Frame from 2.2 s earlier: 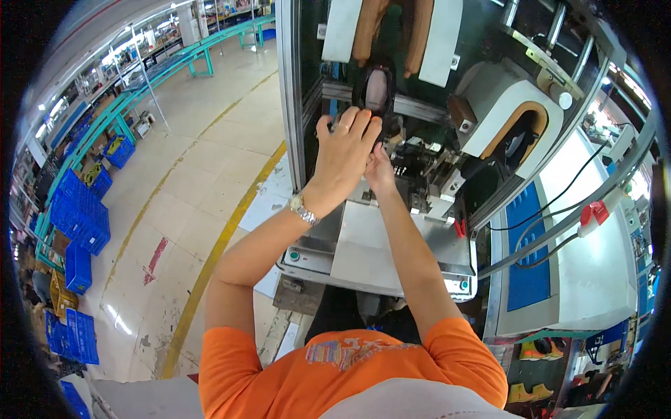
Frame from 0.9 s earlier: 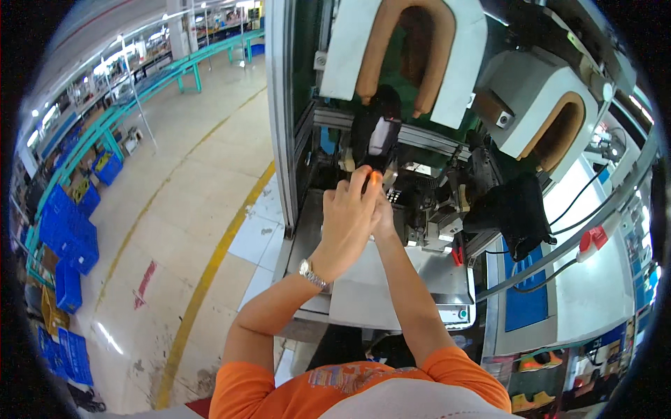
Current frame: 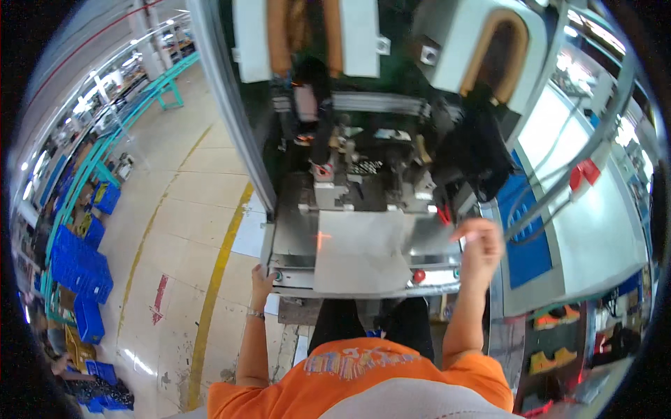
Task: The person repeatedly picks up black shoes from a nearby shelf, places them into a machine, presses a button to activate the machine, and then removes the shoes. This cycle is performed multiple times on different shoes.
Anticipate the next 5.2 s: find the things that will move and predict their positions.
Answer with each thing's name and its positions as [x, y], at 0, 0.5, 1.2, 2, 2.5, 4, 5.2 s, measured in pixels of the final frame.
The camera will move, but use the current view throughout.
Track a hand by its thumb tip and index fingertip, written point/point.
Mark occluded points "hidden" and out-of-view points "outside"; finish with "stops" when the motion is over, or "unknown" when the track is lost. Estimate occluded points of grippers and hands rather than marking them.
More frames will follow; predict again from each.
black shoe upper: [477, 147] [471, 146] [462, 240] [562, 308] [562, 308] [562, 308] hidden
left hand: [269, 273]/[253, 260] [275, 264]/[258, 244] [456, 310]/[456, 283] [435, 313]/[438, 312] [430, 299]/[429, 306] [423, 323]/[421, 322] [414, 319]/[414, 312]
right hand: [460, 231]/[460, 226] [509, 172]/[514, 159] [467, 293]/[483, 267] [555, 341]/[553, 345] [504, 358]/[511, 362] [450, 395]/[474, 392] [446, 398]/[474, 393]

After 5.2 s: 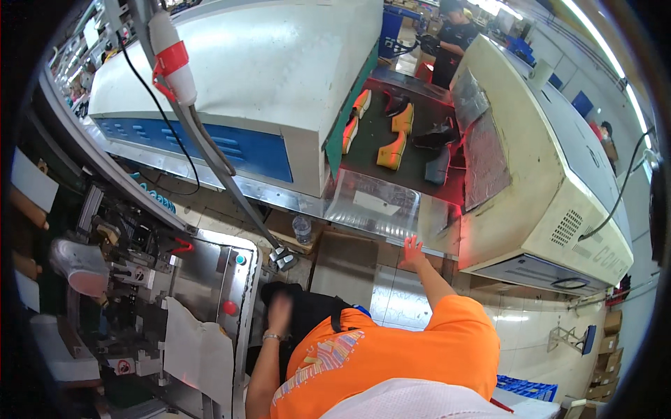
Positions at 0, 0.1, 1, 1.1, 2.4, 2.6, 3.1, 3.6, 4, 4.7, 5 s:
black shoe upper: [433, 137] [433, 137] [433, 137] [433, 137] [433, 137] [433, 137] [431, 138] [407, 152] [289, 266] [212, 287] [108, 245]
left hand: [290, 300]/[285, 293] [301, 301]/[297, 295] [305, 301]/[300, 298] [304, 297]/[299, 297] [246, 366]/[249, 361] [234, 398]/[232, 388] [232, 393]/[235, 388] [234, 381]/[239, 372] [228, 273]/[238, 238] [151, 323]/[148, 299] [60, 295]/[48, 286]
right hand: [399, 268]/[406, 237] [398, 268]/[406, 238] [399, 266]/[407, 237] [397, 265]/[407, 236] [426, 188]/[424, 189] [431, 168]/[427, 167] [444, 145]/[443, 141] [437, 132]/[437, 122] [300, 179]/[286, 168] [174, 247]/[169, 247] [82, 218]/[78, 217]

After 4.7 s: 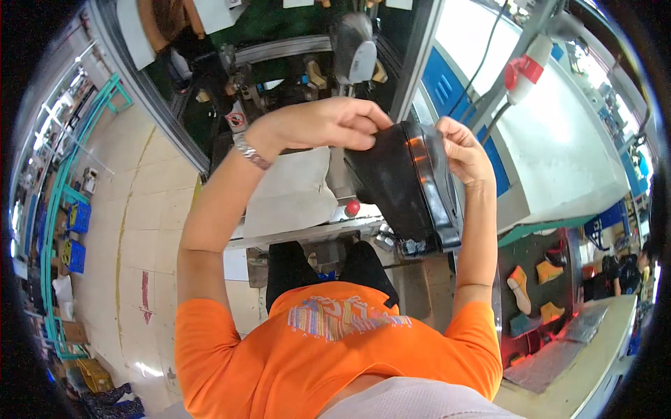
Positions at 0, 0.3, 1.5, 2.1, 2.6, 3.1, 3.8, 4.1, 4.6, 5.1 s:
black shoe upper: [409, 186] [359, 72] [360, 55] [348, 54] [352, 53] [350, 57] [366, 55] [360, 56] [370, 59] [358, 64]
left hand: [373, 140]/[384, 131] [320, 32]/[314, 17] [355, 65]/[355, 47] [357, 123]/[364, 89] [359, 121]/[366, 95] [361, 122]/[366, 99] [380, 113]/[378, 90] [349, 114]/[338, 101] [336, 89]/[338, 97] [329, 99]/[334, 97]
right hand: [444, 143]/[436, 138] [398, 42]/[393, 37] [376, 108]/[354, 107] [367, 97]/[356, 90] [363, 100]/[353, 94] [366, 106]/[355, 101] [384, 111]/[372, 109] [368, 98]/[356, 96] [369, 94]/[362, 95] [361, 100]/[354, 94]

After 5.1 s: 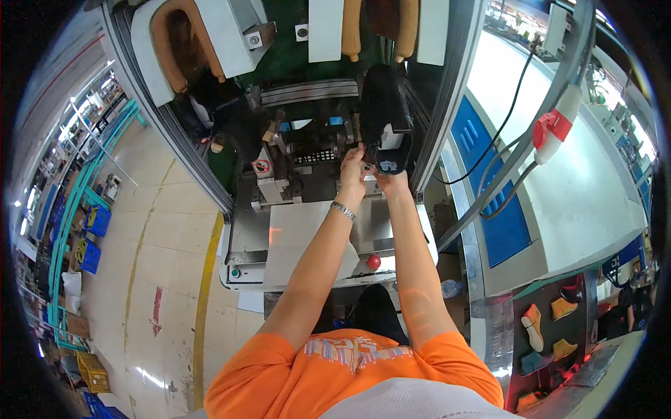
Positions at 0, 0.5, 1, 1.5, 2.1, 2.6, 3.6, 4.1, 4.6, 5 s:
black shoe upper: [223, 117] [223, 117] [223, 117] [223, 117] [217, 117] [201, 114] [550, 334] [545, 290] stops
black shoe upper: [386, 117] [380, 114] [383, 115] [380, 100] stops
left hand: [356, 151]/[360, 148] [394, 192]/[397, 162] [388, 198]/[399, 167] [260, 176]/[257, 161] [184, 104]/[179, 107] [167, 94]/[165, 97] [478, 358]/[503, 349] [407, 302]/[419, 291] [393, 302]/[390, 300] [448, 295]/[457, 285]
right hand: [388, 152]/[381, 147] [379, 153]/[374, 153] [376, 159]/[370, 158] [417, 216]/[424, 208] [424, 250]/[443, 242] [441, 266]/[452, 255] [552, 362]/[558, 350] [537, 303]/[533, 306] [480, 325]/[487, 326] [503, 366]/[512, 365]

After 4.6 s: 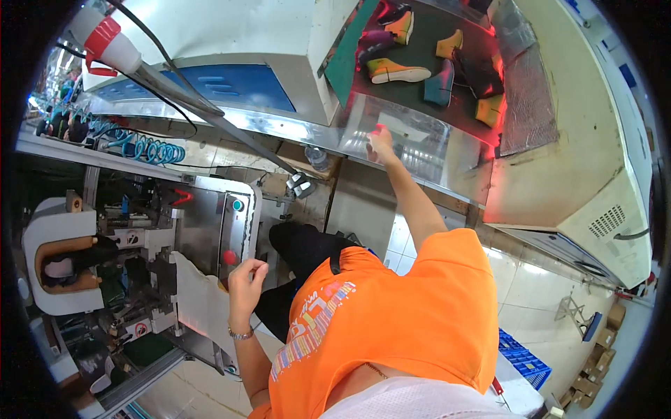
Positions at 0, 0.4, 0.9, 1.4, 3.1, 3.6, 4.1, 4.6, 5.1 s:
black shoe upper: [480, 76] [480, 76] [477, 71] [490, 83] outside outside outside outside outside
left hand: [265, 267]/[263, 268] [268, 212]/[259, 198] [314, 70]/[297, 29] [322, 57]/[311, 26] [212, 390]/[212, 377] [226, 400]/[230, 391] [216, 406]/[223, 397] [225, 403]/[225, 391] [209, 384]/[210, 371]
right hand: [369, 136]/[375, 127] [433, 127]/[438, 116] [451, 75]/[458, 73] [455, 52]/[469, 50] [196, 360]/[194, 359] [216, 381]/[215, 382] [203, 397]/[207, 384] [184, 381]/[193, 374] [181, 363]/[183, 362]

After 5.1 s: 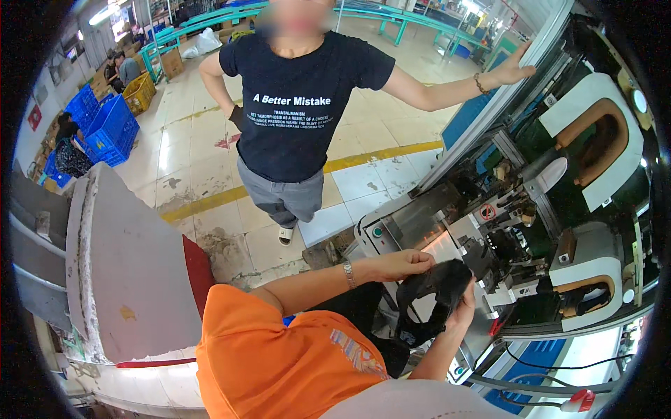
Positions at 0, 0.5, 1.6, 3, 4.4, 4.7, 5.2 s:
black shoe upper: [430, 302] [457, 313] [461, 326] [535, 182] [546, 180] stops
left hand: [432, 267]/[432, 275] [374, 257]/[365, 268] [412, 288]/[417, 291] [538, 144]/[543, 148] [537, 204]/[540, 198] stops
right hand: [473, 282]/[465, 271] [495, 316]/[489, 301] [497, 319]/[489, 307] [562, 186]/[563, 182] [509, 213]/[503, 202] [512, 220]/[506, 209] [512, 219]/[507, 207]

